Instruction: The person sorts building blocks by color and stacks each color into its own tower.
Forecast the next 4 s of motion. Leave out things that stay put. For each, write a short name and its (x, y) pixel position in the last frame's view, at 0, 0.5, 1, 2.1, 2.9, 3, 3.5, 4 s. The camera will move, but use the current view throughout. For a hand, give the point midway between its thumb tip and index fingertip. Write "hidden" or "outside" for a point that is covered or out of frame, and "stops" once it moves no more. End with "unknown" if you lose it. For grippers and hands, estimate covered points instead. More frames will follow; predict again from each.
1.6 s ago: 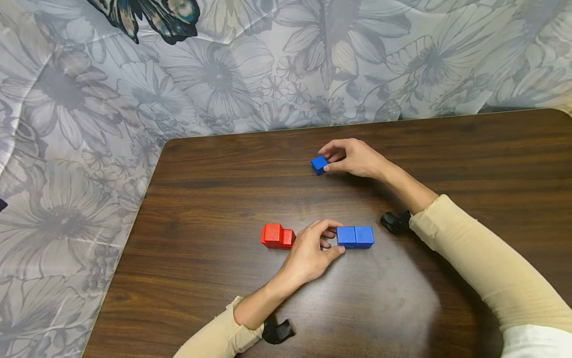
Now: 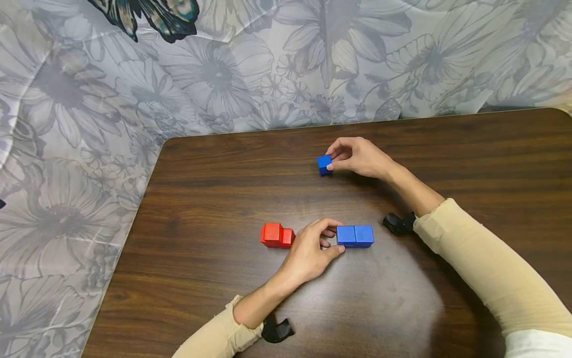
blue cube block: (324, 165) (329, 166) (339, 169) (349, 181) (365, 203) (367, 204) (364, 217) (359, 225)
right hand: (335, 160) (340, 163) (349, 167) (362, 182) (377, 204) (378, 206) (376, 219) (372, 230)

